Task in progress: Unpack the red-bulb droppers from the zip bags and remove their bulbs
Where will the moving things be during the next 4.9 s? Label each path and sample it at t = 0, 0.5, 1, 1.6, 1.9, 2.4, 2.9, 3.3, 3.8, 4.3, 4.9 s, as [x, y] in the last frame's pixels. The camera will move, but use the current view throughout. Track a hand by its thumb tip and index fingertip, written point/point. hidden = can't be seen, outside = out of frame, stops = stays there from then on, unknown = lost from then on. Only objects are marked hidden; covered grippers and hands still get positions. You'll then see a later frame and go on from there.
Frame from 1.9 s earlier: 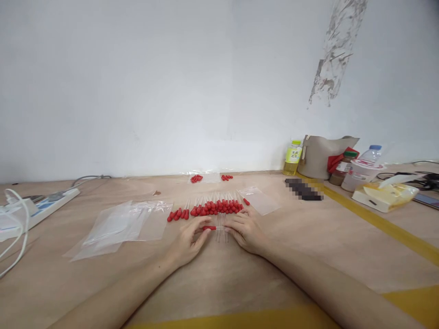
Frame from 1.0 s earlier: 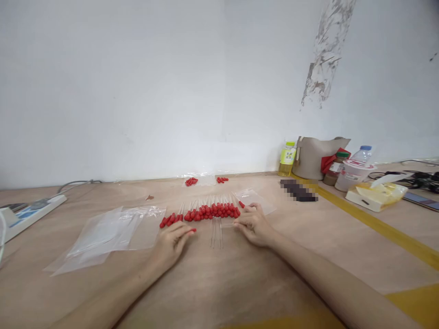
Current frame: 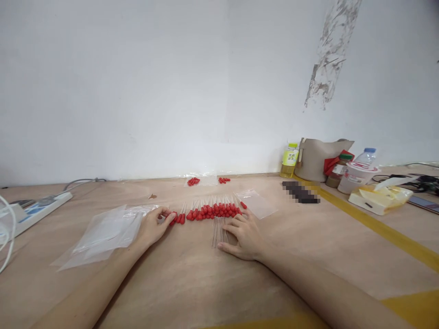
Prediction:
red rubber dropper bulb: hidden hidden [182, 209] [203, 229] [207, 236] [210, 241] [173, 204] [167, 216] hidden hidden hidden
clear glass dropper tube: hidden hidden [186, 199] [216, 226] [221, 235] [224, 240] [233, 220] [227, 232] hidden hidden hidden
red rubber dropper bulb: hidden hidden hidden hidden hidden hidden hidden hidden hidden [181, 213] [214, 230]
clear glass dropper tube: hidden hidden hidden hidden hidden hidden hidden hidden hidden [187, 204] [228, 225]
left hand: [174, 214]/[171, 215] [182, 208]/[177, 212] [186, 200]/[179, 208] [210, 234]/[208, 233] [217, 237]/[216, 233] [210, 243]/[205, 246] [173, 205]/[175, 200] [177, 213]/[173, 214] [185, 222]/[181, 219] [179, 215]/[179, 215] [205, 234]/[208, 233]
right hand: [220, 247]/[223, 232] [222, 243]/[223, 218] [223, 237]/[224, 214] [227, 229]/[222, 217] [223, 236]/[220, 236] [228, 236]/[229, 240] [238, 221]/[236, 224] [228, 232]/[229, 230] [221, 250]/[224, 229] [225, 246]/[225, 227] [229, 229]/[226, 213]

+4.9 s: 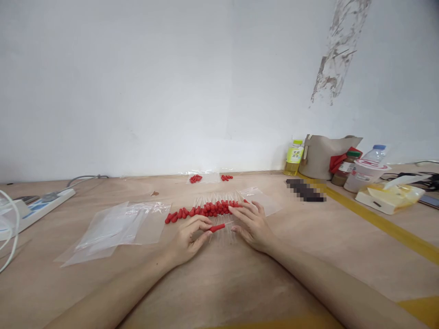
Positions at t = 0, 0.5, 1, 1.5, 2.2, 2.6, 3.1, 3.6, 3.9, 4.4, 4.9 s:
red rubber dropper bulb: [217, 228] [215, 232] [214, 238] [188, 210] [170, 216] hidden hidden hidden hidden hidden hidden
clear glass dropper tube: [231, 223] [228, 233] [227, 238] [236, 215] [234, 230] hidden hidden hidden hidden hidden hidden
red rubber dropper bulb: hidden hidden hidden hidden hidden [188, 213] [206, 217] [216, 231] [217, 235] [216, 237] [187, 207]
clear glass dropper tube: hidden hidden hidden hidden hidden hidden [223, 209] [230, 231] [230, 236] [228, 238] [233, 219]
left hand: [208, 231]/[211, 230] [216, 235]/[218, 232] [212, 236]/[211, 242] [186, 213]/[191, 210] [179, 213]/[177, 208] [192, 215]/[189, 214] [198, 222]/[200, 218] [216, 237]/[219, 228] [218, 234]/[213, 238] [214, 234]/[212, 240] [183, 209]/[188, 209]
right hand: [233, 227]/[229, 210] [228, 232]/[225, 233] [230, 236]/[232, 240] [242, 217]/[240, 221] [232, 230]/[233, 226] [236, 218]/[237, 224] [236, 222]/[240, 198] [229, 232]/[225, 230] [228, 235]/[229, 237] [230, 237]/[233, 240] [240, 219]/[238, 222]

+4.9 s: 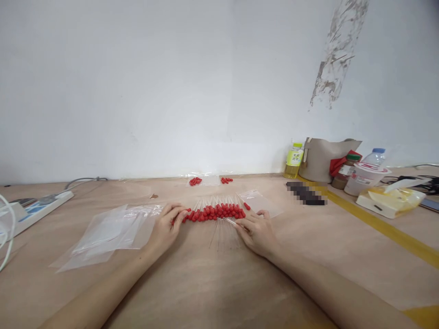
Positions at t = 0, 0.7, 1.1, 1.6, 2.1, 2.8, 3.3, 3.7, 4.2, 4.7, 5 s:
red rubber dropper bulb: [187, 210] [163, 215] hidden hidden hidden hidden hidden hidden hidden hidden hidden
clear glass dropper tube: [233, 223] [235, 233] hidden hidden hidden hidden hidden hidden hidden hidden hidden
red rubber dropper bulb: hidden hidden hidden [189, 217] [201, 218] [216, 241] [216, 245] [216, 246] [164, 202] [160, 216] hidden
clear glass dropper tube: hidden hidden hidden hidden [215, 209] [230, 240] [229, 245] [229, 246] [239, 221] [239, 233] hidden
left hand: [183, 213]/[187, 213] [174, 210]/[170, 212] [170, 207]/[169, 210] [197, 216]/[194, 216] [194, 221]/[195, 219] [216, 244]/[220, 236] [213, 244]/[215, 245] [208, 243]/[208, 247] [165, 205]/[167, 200] [168, 210]/[165, 214] [167, 208]/[165, 213]
right hand: [240, 223]/[238, 226] [237, 228]/[235, 226] [236, 224]/[235, 222] [242, 216]/[237, 219] [238, 223]/[241, 201] [228, 241]/[225, 239] [229, 243]/[229, 246] [232, 242]/[234, 246] [249, 227]/[242, 221] [242, 230]/[237, 228] [237, 226]/[236, 226]

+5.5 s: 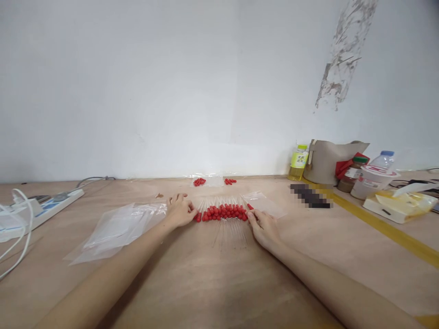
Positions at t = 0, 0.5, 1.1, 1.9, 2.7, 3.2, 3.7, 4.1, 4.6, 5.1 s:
red rubber dropper bulb: [192, 211] [196, 202] [214, 235] [217, 243] [168, 203] [171, 215] hidden hidden hidden hidden
clear glass dropper tube: hidden [202, 191] [230, 236] [230, 243] [249, 225] [242, 235] hidden hidden hidden hidden
red rubber dropper bulb: hidden hidden [199, 217] [199, 217] [199, 217] [199, 217] [200, 216] [201, 207] [223, 237] [222, 244]
clear glass dropper tube: hidden hidden hidden hidden [203, 204] [203, 204] [204, 204] [212, 197] [237, 236] [233, 243]
left hand: [197, 210]/[193, 213] [197, 204]/[196, 207] [215, 240]/[217, 234] [214, 242]/[217, 247] [168, 206]/[167, 199] [179, 210]/[177, 210] [200, 219]/[194, 218] [197, 212]/[198, 211] [218, 240]/[220, 236] [215, 241]/[217, 243]
right hand: [250, 213]/[246, 218] [249, 214]/[250, 206] [231, 238]/[227, 235] [236, 243]/[234, 246] [254, 227]/[249, 226] [242, 235]/[242, 230] [241, 239]/[241, 224] [250, 222]/[251, 206] [240, 235]/[234, 233] [241, 241]/[239, 244]

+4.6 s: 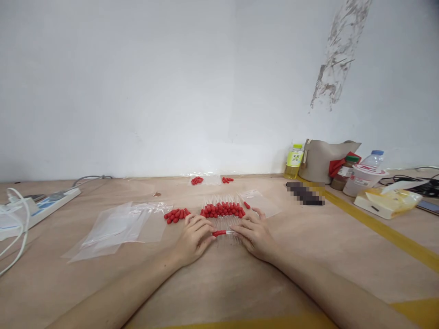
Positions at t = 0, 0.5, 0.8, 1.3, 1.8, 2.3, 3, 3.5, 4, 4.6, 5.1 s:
red rubber dropper bulb: [219, 233] [218, 239] [198, 216] [171, 203] [170, 212] [168, 212] [191, 194] [163, 203] stops
red rubber dropper bulb: hidden hidden hidden hidden hidden hidden hidden hidden [199, 202] [194, 205] [213, 232]
clear glass dropper tube: hidden hidden hidden hidden hidden hidden hidden hidden hidden [208, 199] [228, 232]
left hand: [215, 236]/[217, 233] [211, 237]/[214, 240] [191, 219]/[196, 216] [171, 205]/[169, 199] [178, 208]/[176, 207] [176, 206]/[175, 207] [192, 201]/[193, 202] [216, 204]/[207, 204] [208, 206]/[207, 207] [194, 209]/[194, 205] [209, 236]/[213, 229]
right hand: [236, 232]/[230, 230] [237, 237]/[235, 240] [243, 224]/[240, 226] [237, 227]/[233, 227] [226, 243]/[229, 229] [238, 225]/[237, 223] [241, 224]/[238, 222] [242, 224]/[239, 224] [242, 224]/[239, 225] [243, 224]/[238, 217] [231, 235]/[225, 232]

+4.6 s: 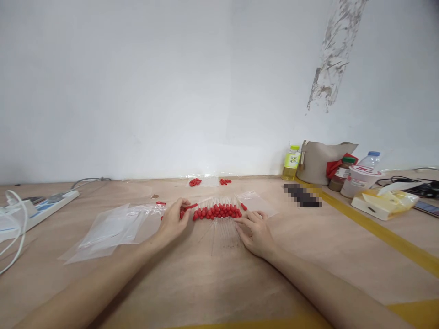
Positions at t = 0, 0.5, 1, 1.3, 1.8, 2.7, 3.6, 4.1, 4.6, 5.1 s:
red rubber dropper bulb: [161, 203] [161, 203] [161, 203] [161, 203] [161, 203] hidden [161, 205] [162, 193] [157, 210] [159, 216]
red rubber dropper bulb: [191, 207] [210, 234] [213, 243] [214, 244] [213, 245] [161, 201] [160, 216] [160, 216] hidden hidden
clear glass dropper tube: [204, 201] [224, 234] [226, 243] [226, 244] [226, 245] [233, 220] [231, 232] hidden hidden hidden
left hand: [190, 210]/[191, 207] [205, 238]/[209, 231] [209, 244]/[210, 246] [208, 245]/[210, 250] [208, 247]/[210, 251] [160, 204]/[161, 199] [160, 200]/[158, 202] [164, 193]/[161, 196] [165, 204]/[161, 208] [201, 218]/[192, 216]
right hand: [239, 226]/[235, 219] [227, 237]/[221, 234] [229, 241]/[229, 245] [230, 243]/[231, 248] [231, 244]/[232, 248] [237, 222]/[234, 223] [229, 233]/[229, 226] [232, 229]/[231, 225] [234, 228]/[234, 226] [238, 225]/[236, 225]

